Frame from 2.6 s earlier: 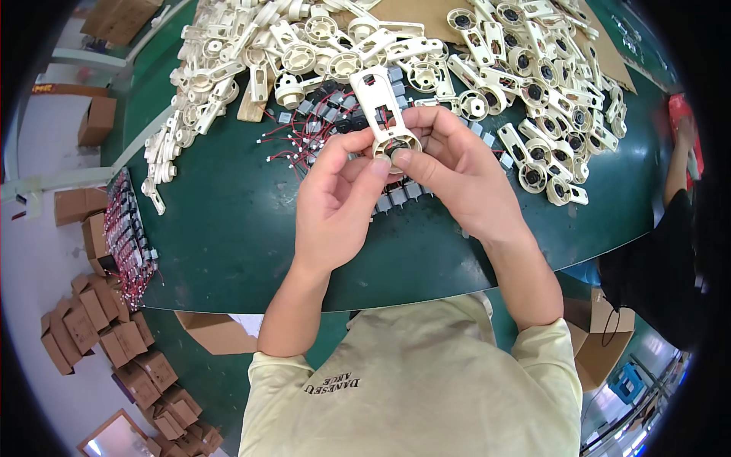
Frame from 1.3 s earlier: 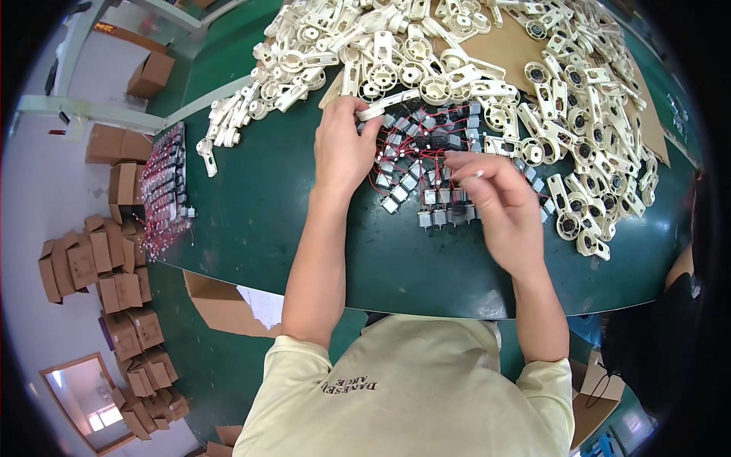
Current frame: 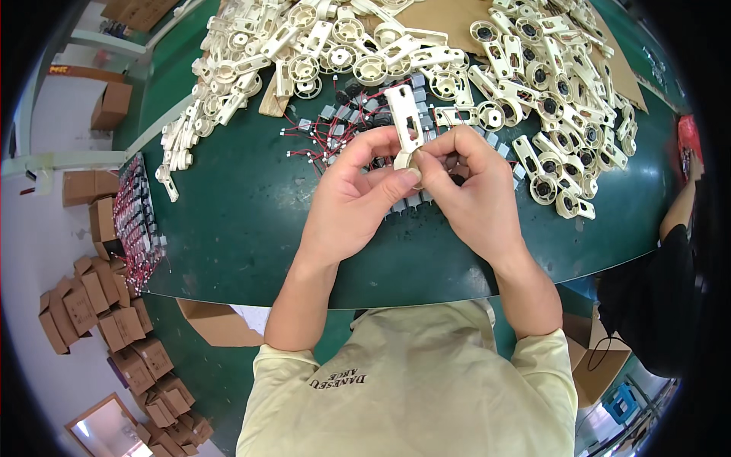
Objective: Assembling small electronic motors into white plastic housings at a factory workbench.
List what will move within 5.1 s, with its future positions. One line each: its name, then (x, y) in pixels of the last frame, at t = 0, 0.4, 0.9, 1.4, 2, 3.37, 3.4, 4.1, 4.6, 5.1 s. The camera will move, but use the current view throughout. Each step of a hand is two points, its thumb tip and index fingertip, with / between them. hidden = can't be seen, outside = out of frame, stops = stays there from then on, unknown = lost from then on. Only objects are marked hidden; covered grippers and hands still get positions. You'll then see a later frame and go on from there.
white plastic housing: (407, 131) (357, 115) (399, 125) (364, 125) (393, 125) (400, 131) (400, 131) hidden hidden hidden
small motor with wires: (455, 166) (421, 156) (423, 153) (412, 149) (412, 155) (416, 163) (417, 162) hidden hidden hidden
white plastic housing: (535, 169) (535, 169) (535, 169) (535, 169) (535, 169) (535, 169) (535, 169) (535, 169) (602, 174) hidden
white plastic housing: (574, 206) (574, 206) (574, 206) (574, 206) (574, 206) (574, 206) (574, 206) (593, 179) (599, 169) hidden
left hand: (411, 171)/(405, 140) (362, 143)/(354, 113) (405, 174)/(394, 131) (395, 156)/(391, 120) (402, 167)/(402, 129) (417, 172)/(404, 149) (418, 173)/(404, 152) (377, 85)/(368, 68) (561, 180)/(570, 155) (439, 89)/(439, 69)
right hand: (420, 163)/(431, 163) (420, 174)/(422, 147) (419, 167)/(430, 148) (418, 167)/(416, 134) (428, 151)/(422, 126) (419, 161)/(418, 141) (417, 162)/(417, 143) (564, 172)/(571, 153) (587, 182)/(598, 169) (509, 98)/(512, 73)

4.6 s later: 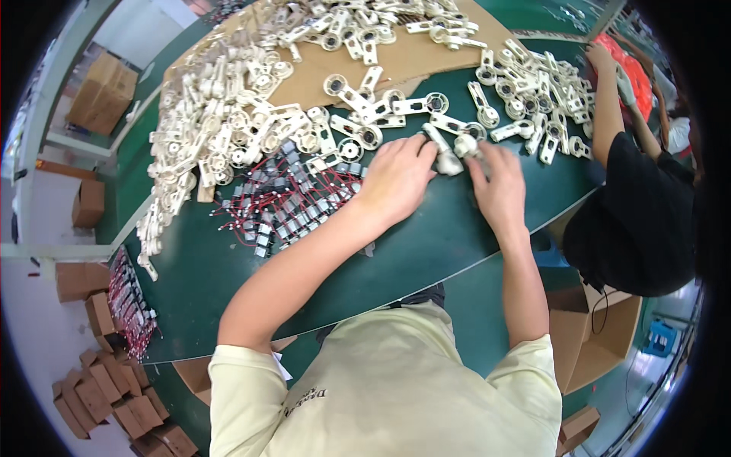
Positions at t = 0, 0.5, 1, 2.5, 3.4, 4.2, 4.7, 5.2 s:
white plastic housing: hidden hidden hidden (258, 180) (264, 187) (288, 177) (269, 188) (273, 189)
small motor with wires: hidden hidden hidden hidden (303, 208) (298, 193) (298, 191) (282, 206)
left hand: (435, 175)/(434, 149) (310, 147)/(308, 131) (362, 162)/(346, 147) (263, 202)/(265, 175) (259, 201)/(260, 184) (287, 205)/(287, 189) (279, 203)/(275, 180) (279, 208)/(285, 187)
right hand: (473, 163)/(481, 146) (371, 128)/(369, 106) (443, 90)/(448, 73) (301, 178)/(299, 174) (304, 207)/(297, 194) (300, 207)/(298, 181) (309, 193)/(299, 175) (296, 203)/(291, 188)

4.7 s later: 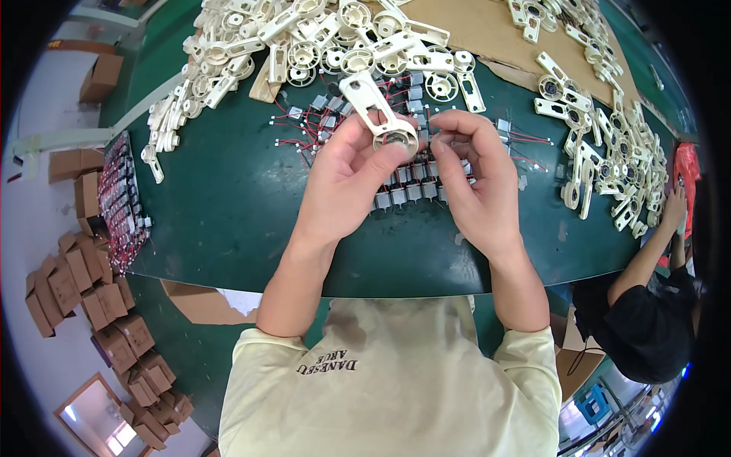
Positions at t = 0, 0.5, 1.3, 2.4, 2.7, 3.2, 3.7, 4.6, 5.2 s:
white plastic housing: (379, 115) (387, 121) (419, 121) (472, 90) (565, 80) hidden hidden hidden hidden
small motor with wires: (427, 142) (399, 152) hidden (480, 124) hidden hidden hidden hidden hidden
white plastic housing: (468, 81) (468, 81) (468, 81) (468, 81) (468, 81) (479, 93) (404, 20) (398, 111) (344, 109)
left hand: (397, 145)/(396, 111) (396, 153)/(406, 125) (412, 163)/(411, 127) (465, 148)/(460, 115) (454, 64)/(473, 55) (451, 93)/(461, 74) (408, 57)/(385, 27) (405, 152)/(401, 115) (341, 125)/(340, 105)
right hand: (440, 150)/(439, 124) (424, 158)/(427, 136) (430, 148)/(426, 133) (484, 119)/(484, 101) (537, 144)/(543, 128) (508, 122)/(498, 139) (450, 135)/(442, 126) (421, 139)/(427, 140) (420, 161)/(422, 126)

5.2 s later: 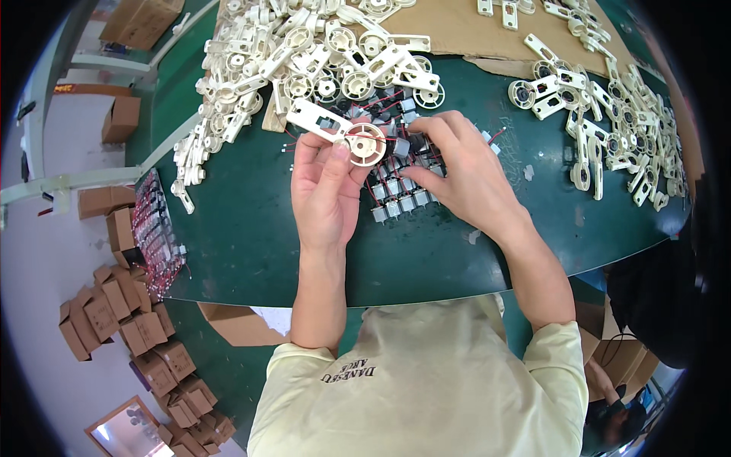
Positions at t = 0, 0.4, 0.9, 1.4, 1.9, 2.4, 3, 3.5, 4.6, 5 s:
white plastic housing: (337, 131) (344, 135) (352, 132) (372, 138) (377, 136) (318, 137) (314, 139) (387, 134) (400, 133) (467, 68)
small motor with wires: (401, 147) (408, 155) (415, 154) (423, 154) (414, 152) hidden hidden (408, 160) (417, 161) (482, 98)
left hand: (339, 145)/(336, 127) (340, 151)/(342, 129) (357, 150)/(351, 126) (387, 162)/(384, 128) (393, 166)/(392, 132) (336, 159)/(343, 136) (348, 155)/(348, 127) (398, 162)/(401, 134) (417, 173)/(405, 149) (454, 156)/(436, 115)
right hand: (422, 168)/(417, 134) (406, 178)/(410, 141) (415, 178)/(407, 145) (426, 166)/(425, 145) (412, 163)/(417, 139) (386, 162)/(391, 154) (383, 158)/(381, 146) (425, 149)/(424, 135) (419, 165)/(415, 140) (486, 103)/(489, 84)

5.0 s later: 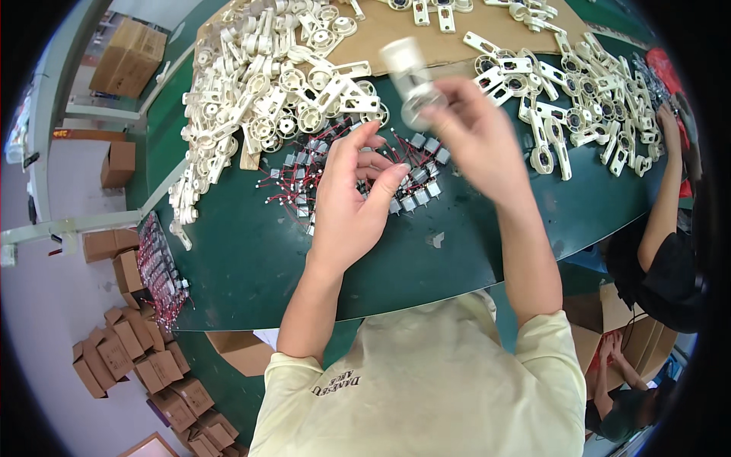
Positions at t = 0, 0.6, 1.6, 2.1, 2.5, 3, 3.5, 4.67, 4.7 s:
white plastic housing: (413, 82) (479, 89) stops
white plastic housing: hidden hidden (311, 147) (336, 151) (355, 150) (353, 146) (329, 160) (334, 165) (334, 164)
small motor with wires: hidden hidden hidden (390, 173) (380, 172) (374, 171) (368, 176) (354, 182) (354, 180)
left hand: (401, 167)/(380, 133) (419, 168)/(405, 141) (298, 161)/(324, 137) (332, 171)/(333, 149) (354, 174)/(341, 141) (364, 180)/(359, 154) (359, 183)/(356, 153) stops
right hand: (426, 112)/(430, 94) (420, 150)/(423, 144) (371, 181)/(381, 175) (371, 179)/(371, 166) (381, 186)/(383, 165) (380, 186)/(377, 164) (375, 183)/(365, 159) (373, 182)/(375, 163) (372, 182)/(376, 164)

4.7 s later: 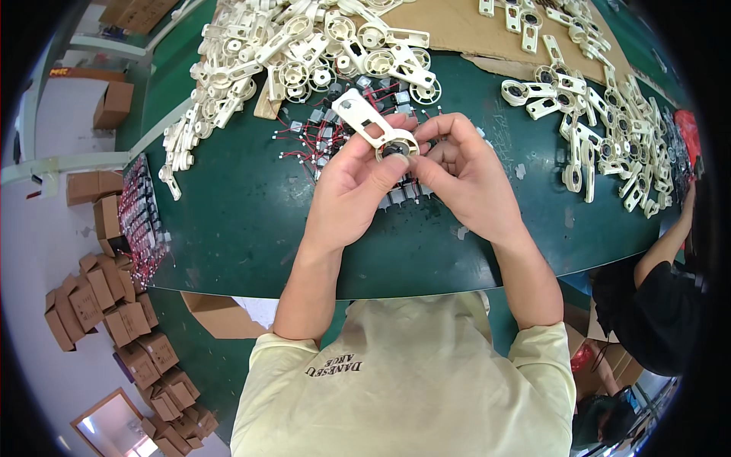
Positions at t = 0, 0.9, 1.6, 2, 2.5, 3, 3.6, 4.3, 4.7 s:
white plastic housing: (376, 129) (376, 116) (378, 139) (402, 111) (403, 117) (420, 124) (413, 124) hidden hidden
small motor with wires: (394, 151) (403, 141) (397, 158) (404, 151) (413, 143) (415, 149) (418, 155) hidden hidden
left hand: (403, 158)/(405, 117) (404, 154)/(405, 112) (398, 160)/(407, 134) (402, 155)/(396, 117) (411, 159)/(404, 124) (417, 165)/(413, 130) (428, 171)/(412, 136) (415, 74)/(402, 52) (360, 98)/(366, 95)
right hand: (414, 157)/(420, 139) (408, 159)/(418, 139) (423, 154)/(422, 136) (424, 141)/(422, 128) (424, 140)/(423, 128) (424, 143)/(424, 131) (417, 153)/(419, 135) (479, 146)/(477, 121) (471, 144)/(479, 126)

